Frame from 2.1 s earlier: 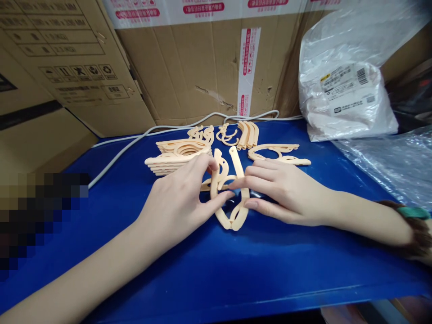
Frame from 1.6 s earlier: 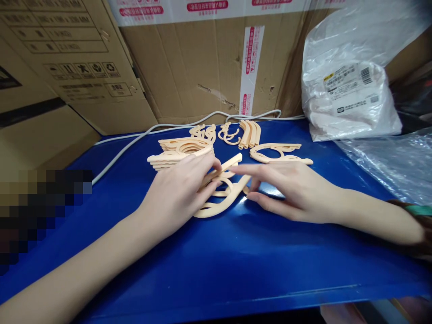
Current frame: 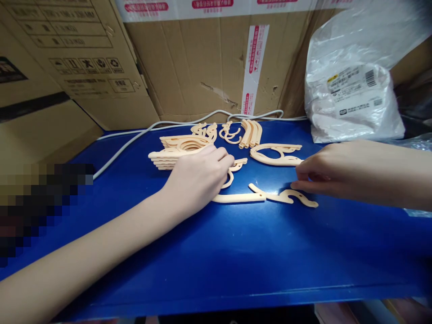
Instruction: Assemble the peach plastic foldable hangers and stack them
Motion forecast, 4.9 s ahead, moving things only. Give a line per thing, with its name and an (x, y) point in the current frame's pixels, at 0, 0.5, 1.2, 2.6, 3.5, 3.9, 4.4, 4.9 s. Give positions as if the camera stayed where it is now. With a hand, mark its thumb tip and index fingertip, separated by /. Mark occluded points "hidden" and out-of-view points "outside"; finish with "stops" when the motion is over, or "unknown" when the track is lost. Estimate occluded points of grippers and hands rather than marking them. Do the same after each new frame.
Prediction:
peach foldable hanger: (226, 184) (230, 183) (231, 184) (234, 178) (237, 179) stops
small peach hanger clip piece: (285, 196) (285, 197) (282, 214) (273, 180) (273, 184) (275, 184) (277, 185) (279, 187)
left hand: (227, 167)/(224, 171) (246, 205)/(241, 197) (243, 204)/(239, 201) (245, 190)/(241, 199) (245, 192)/(241, 199) (245, 192)/(239, 201) (244, 192)/(242, 199) (246, 194)/(238, 203)
right hand: (297, 185)/(319, 192) (296, 191)/(302, 209) (285, 223)/(295, 224) (262, 187)/(269, 193) (264, 189)/(274, 193) (265, 189)/(280, 195) (265, 189)/(284, 197) (264, 192)/(297, 195)

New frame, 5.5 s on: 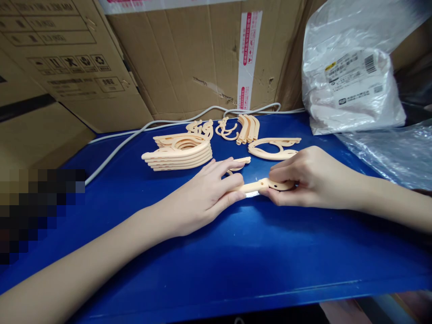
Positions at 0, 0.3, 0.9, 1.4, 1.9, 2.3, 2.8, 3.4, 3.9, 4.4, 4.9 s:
peach foldable hanger: (236, 178) (236, 179) (238, 200) (238, 196) (238, 198) (236, 199) (237, 197) (235, 191) (236, 185) (235, 187) (243, 187)
small peach hanger clip piece: (281, 185) (282, 188) (293, 228) (291, 212) (268, 201) (269, 222) (259, 217) (257, 194) (255, 179) (258, 180) (260, 180)
left hand: (245, 194)/(239, 203) (245, 196)/(239, 205) (238, 191)/(251, 173) (242, 188)/(243, 168) (240, 188)/(245, 173) (239, 188)/(245, 172) (239, 186)/(244, 170) (234, 189)/(243, 171) (236, 188)/(245, 173) (220, 180)/(245, 179) (250, 201)/(248, 166)
right hand: (265, 189)/(296, 192) (268, 190)/(297, 194) (285, 287)/(306, 234) (262, 227)/(268, 206) (257, 231)/(274, 209) (259, 246)/(247, 218) (262, 228)/(245, 226) (266, 211)/(254, 215) (259, 190)/(246, 179) (266, 186)/(245, 180) (259, 205)/(241, 166)

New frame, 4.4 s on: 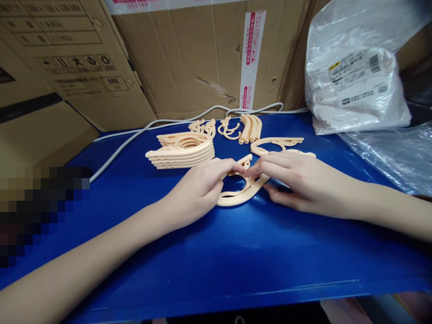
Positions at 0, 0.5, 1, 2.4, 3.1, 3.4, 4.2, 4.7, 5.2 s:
peach foldable hanger: (238, 185) (246, 185) (248, 186) (246, 194) (247, 190) (281, 145) (278, 141) stops
small peach hanger clip piece: (261, 178) (263, 179) (266, 187) (262, 197) (263, 194) hidden hidden hidden hidden
left hand: (223, 178)/(248, 177) (253, 199)/(251, 165) (247, 206)/(251, 160) (248, 175)/(240, 169) (248, 170)/(243, 164) (240, 157)/(235, 155) (239, 159)/(234, 156) stops
right hand: (268, 185)/(248, 178) (261, 203)/(244, 165) (262, 209)/(246, 164) (253, 218)/(235, 177) (260, 205)/(239, 175) (288, 165)/(280, 131) (286, 160)/(272, 130) (282, 157)/(270, 129) (280, 158)/(269, 130)

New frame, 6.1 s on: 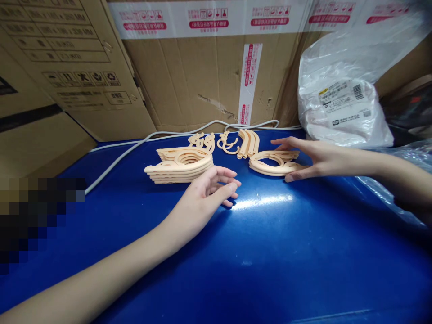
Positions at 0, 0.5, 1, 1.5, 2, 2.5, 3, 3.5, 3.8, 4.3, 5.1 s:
pair of curved peach hanger arms: (254, 141) (254, 141) (254, 141) (254, 141) (253, 142) (255, 141) (257, 141) (257, 141) (261, 134) (258, 198) (251, 197)
left hand: (242, 181)/(237, 178) (244, 184)/(238, 180) (243, 183)/(238, 180) (244, 211)/(244, 191) (242, 211)/(242, 190) (241, 210)/(242, 189) (241, 210)/(241, 189) (241, 211)/(242, 189) (242, 210)/(242, 189) (239, 202)/(242, 172) (232, 190)/(235, 193)
right hand: (286, 179)/(269, 146) (294, 176)/(276, 150) (294, 178)/(274, 144) (261, 140)/(266, 134) (245, 143)/(254, 136) (252, 141)/(253, 132) (252, 140)/(253, 135) (251, 142)/(254, 134) (254, 134)/(257, 127) (262, 202)/(238, 184) (260, 209)/(245, 195)

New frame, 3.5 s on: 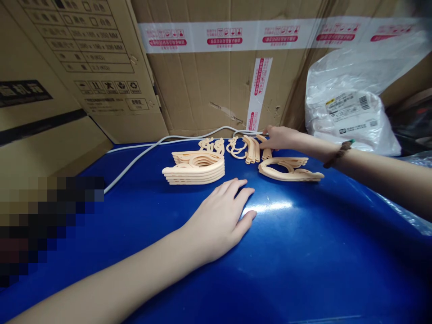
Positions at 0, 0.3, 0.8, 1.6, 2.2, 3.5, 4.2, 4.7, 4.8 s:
pair of curved peach hanger arms: (266, 147) (270, 140) (272, 200) (266, 199) (265, 198) (270, 200) (270, 200) (264, 198) (264, 197)
left hand: (255, 212)/(254, 192) (256, 211)/(254, 192) (255, 203)/(257, 175) (246, 192)/(248, 195) (251, 203)/(256, 199) (256, 208)/(258, 201) (255, 208)/(256, 199) (249, 204)/(251, 196) (248, 203)/(250, 196)
right hand: (260, 148)/(263, 140) (264, 140)/(266, 133) (275, 204)/(251, 186) (273, 211)/(257, 198) (271, 208)/(260, 199) (289, 181)/(276, 153) (290, 182)/(275, 153) (285, 213)/(262, 180) (280, 212)/(259, 189)

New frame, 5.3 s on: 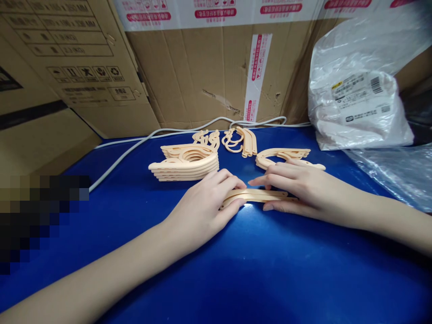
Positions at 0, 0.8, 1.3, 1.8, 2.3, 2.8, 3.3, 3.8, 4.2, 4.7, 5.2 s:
pair of curved peach hanger arms: (257, 195) (260, 200) (259, 202) (259, 202) (261, 201) (264, 201) stops
peach plastic hanger hook: (234, 138) (228, 140) (226, 140) (230, 135) (252, 135) (255, 186) (261, 194) (259, 185) (257, 176) (260, 160) (259, 163)
left hand: (242, 199)/(246, 195) (245, 202)/(246, 199) (243, 203)/(245, 201) (243, 205)/(245, 200) (247, 206)/(248, 200) (245, 190)/(242, 182) (241, 189)/(249, 175) (239, 182)/(251, 180) (239, 179)/(247, 168) (252, 210)/(241, 204) (249, 207)/(240, 204)
right hand: (266, 209)/(249, 188) (224, 147)/(227, 141) (228, 144)/(227, 145) (232, 141)/(230, 136) (263, 143)/(256, 133) (265, 179)/(255, 185) (264, 185)/(257, 193) (266, 181)/(252, 188) (261, 186)/(251, 187) (264, 172)/(255, 171) (263, 175)/(253, 175)

